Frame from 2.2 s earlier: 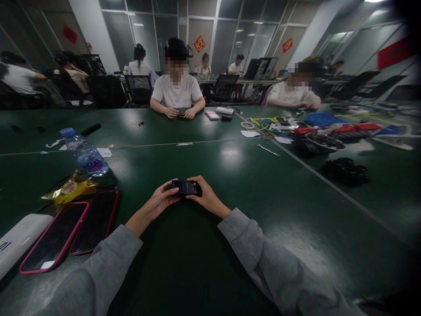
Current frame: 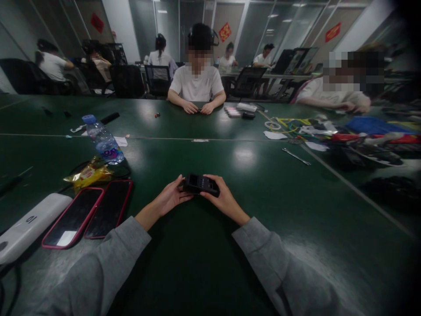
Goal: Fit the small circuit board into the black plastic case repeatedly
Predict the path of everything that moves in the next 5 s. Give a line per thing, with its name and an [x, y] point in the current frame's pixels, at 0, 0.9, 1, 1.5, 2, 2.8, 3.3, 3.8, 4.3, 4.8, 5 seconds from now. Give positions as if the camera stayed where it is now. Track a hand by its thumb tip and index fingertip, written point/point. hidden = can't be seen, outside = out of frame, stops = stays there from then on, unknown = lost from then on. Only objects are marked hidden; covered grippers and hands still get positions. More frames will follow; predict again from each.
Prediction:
black plastic case: [202, 184] [200, 187] [200, 186] [197, 182] [199, 181] [198, 180] [198, 182] [198, 181] [227, 169] [224, 173] [223, 173]
left hand: [183, 176]/[190, 179] [190, 184]/[189, 176] [190, 183]/[189, 177] [186, 181]/[185, 173] [187, 180]/[190, 177] [187, 178]/[193, 181] [188, 178]/[194, 182] [185, 175]/[194, 182] [186, 176]/[194, 182] [197, 194]/[192, 181] [196, 196]/[193, 184]
right hand: [202, 194]/[204, 178] [201, 196]/[202, 178] [201, 196]/[203, 176] [212, 182]/[207, 176] [213, 181]/[209, 173] [212, 181]/[209, 173] [198, 191]/[200, 171] [200, 189]/[201, 172] [227, 176]/[235, 163] [224, 179]/[229, 166] [223, 179]/[229, 167]

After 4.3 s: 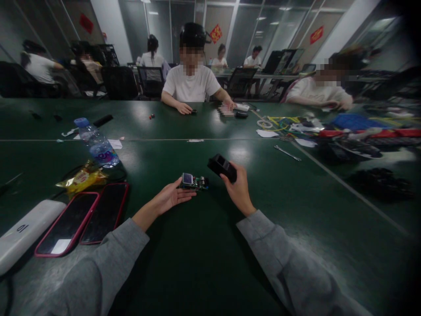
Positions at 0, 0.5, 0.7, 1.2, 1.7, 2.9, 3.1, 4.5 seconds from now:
black plastic case: [222, 168] [219, 172] [219, 172] [214, 175] [213, 175] [193, 182] [193, 185] [192, 189]
left hand: [183, 177]/[190, 182] [194, 194]/[189, 181] [193, 196]/[190, 184] [190, 194]/[185, 184] [189, 193]/[185, 183] [186, 193]/[181, 173] [189, 196]/[183, 173] [189, 196]/[190, 181]
right hand: [223, 174]/[229, 161] [220, 178]/[224, 165] [219, 178]/[224, 165] [216, 181]/[219, 168] [216, 181]/[217, 168] [198, 190]/[195, 174] [197, 192]/[194, 176] [201, 186]/[198, 177]

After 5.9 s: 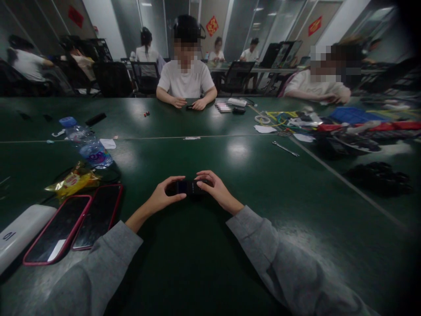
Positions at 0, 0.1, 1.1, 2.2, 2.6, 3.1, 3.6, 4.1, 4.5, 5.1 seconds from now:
black plastic case: [188, 187] [188, 187] [189, 186] [210, 169] [209, 169] [209, 167] [209, 167] [208, 169] [211, 164] [192, 178]
left hand: [185, 195]/[184, 178] [185, 195]/[184, 178] [186, 197]/[185, 177] [184, 196]/[182, 176] [181, 191]/[180, 173] [177, 184]/[172, 169] [178, 186]/[175, 172] [179, 189]/[178, 173] stops
right hand: [198, 183]/[198, 175] [198, 183]/[197, 176] [193, 193]/[192, 174] [211, 174]/[214, 162] [213, 172]/[215, 162] [203, 184]/[197, 177] [202, 183]/[198, 176] [209, 175]/[214, 164] [210, 172]/[218, 159] [198, 186]/[199, 169]

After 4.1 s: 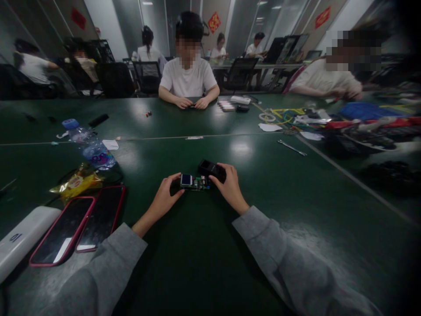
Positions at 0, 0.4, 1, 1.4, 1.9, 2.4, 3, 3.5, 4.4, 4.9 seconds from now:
black plastic case: [212, 169] [215, 165] [196, 179] [193, 183] [194, 188] stops
left hand: [183, 190]/[181, 174] [182, 191]/[181, 174] [183, 191]/[179, 172] [185, 193]/[179, 171] [191, 199]/[185, 176] [190, 197]/[187, 181] [192, 201]/[191, 181] [191, 200]/[189, 179] [189, 198]/[189, 180] [188, 198]/[187, 178]
right hand: [213, 176]/[218, 165] [214, 173]/[222, 159] [202, 188]/[202, 170] [200, 193]/[201, 175] [200, 195]/[198, 179] [199, 196]/[198, 176] [201, 190]/[201, 174] [201, 189]/[201, 175] [200, 188]/[200, 177] [201, 184]/[201, 176]

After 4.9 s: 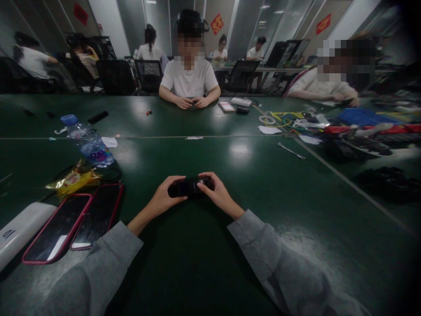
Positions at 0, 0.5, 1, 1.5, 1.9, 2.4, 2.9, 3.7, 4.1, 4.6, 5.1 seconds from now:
right hand: [200, 184]/[200, 176] [200, 184]/[200, 177] [200, 183]/[199, 177] [200, 183]/[199, 177] [200, 183]/[199, 177] [200, 184]/[200, 175] [200, 184]/[202, 175] [199, 188]/[201, 174] [199, 188]/[202, 177] [199, 187]/[200, 177] [193, 195]/[195, 177]

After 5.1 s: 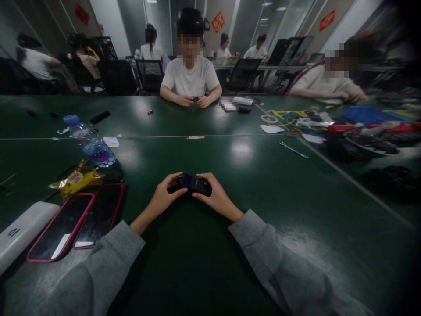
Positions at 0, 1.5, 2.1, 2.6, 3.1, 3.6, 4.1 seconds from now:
black plastic case: [193, 183] [218, 172] [218, 175] [216, 173] [215, 173] [214, 178] [206, 187]
left hand: [186, 190]/[183, 173] [184, 195]/[183, 177] [184, 194]/[183, 178] [182, 194]/[185, 179] [182, 193]/[184, 180] [183, 194]/[186, 179] [185, 196]/[187, 180]
right hand: [194, 195]/[197, 176] [219, 177]/[225, 168] [219, 179]/[223, 170] [218, 177]/[221, 170] [217, 178]/[221, 170] [214, 187]/[220, 172] [206, 195]/[210, 177]

